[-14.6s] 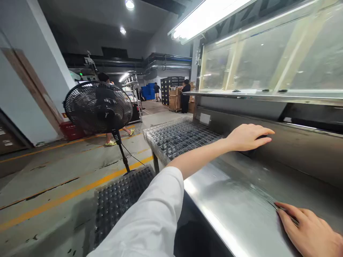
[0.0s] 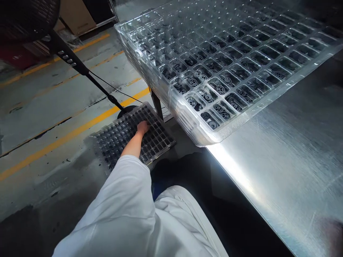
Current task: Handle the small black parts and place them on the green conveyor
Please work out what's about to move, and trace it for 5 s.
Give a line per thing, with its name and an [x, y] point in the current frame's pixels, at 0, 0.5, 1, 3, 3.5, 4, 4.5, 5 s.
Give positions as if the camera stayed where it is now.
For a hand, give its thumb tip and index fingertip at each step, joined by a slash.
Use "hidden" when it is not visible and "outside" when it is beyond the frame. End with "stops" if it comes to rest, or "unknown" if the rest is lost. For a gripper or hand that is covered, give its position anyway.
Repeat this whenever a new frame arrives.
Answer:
left hand: [151, 125]/[149, 125] [143, 127]/[142, 124] [144, 128]/[146, 125] outside unknown

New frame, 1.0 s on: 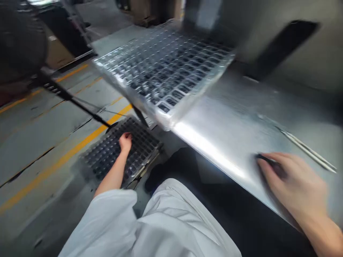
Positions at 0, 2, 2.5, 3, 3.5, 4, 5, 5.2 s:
small trimming knife with pale handle: [304, 148] hidden hidden hidden [315, 144] [318, 144] stops
small black plastic part: hidden [326, 139] outside outside outside outside outside outside
left hand: [130, 135]/[131, 133] [321, 141]/[339, 136] unknown

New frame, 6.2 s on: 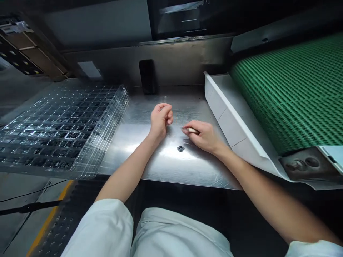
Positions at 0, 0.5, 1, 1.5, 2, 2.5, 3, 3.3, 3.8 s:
small trimming knife with pale handle: [191, 130] [183, 148] [198, 126] [203, 119] [203, 122] [193, 123] stops
small black plastic part: [181, 148] [183, 137] [185, 125] [189, 122] [186, 118] [184, 114] stops
left hand: [174, 103]/[169, 107] [166, 105]/[167, 106] [190, 113]/[188, 123] [190, 117]/[192, 118] [189, 112]/[189, 115] stops
right hand: [185, 131]/[185, 133] [181, 146]/[180, 148] [187, 124]/[186, 121] [188, 119]/[193, 116] [192, 117]/[192, 121] [190, 120]/[191, 128] [190, 120]/[196, 130] [190, 120]/[198, 130] [190, 120]/[199, 131]

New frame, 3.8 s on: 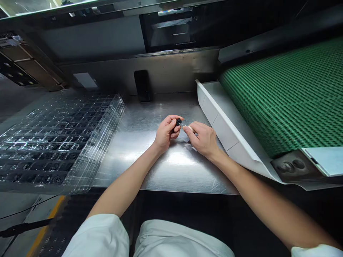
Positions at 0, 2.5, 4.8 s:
small trimming knife with pale handle: [189, 128] [176, 136] [180, 133]
left hand: [180, 118]/[181, 120] [77, 100]/[81, 99] [78, 68]/[79, 69]
right hand: [184, 127]/[193, 137] [173, 138]/[177, 136] [181, 132]/[183, 134]

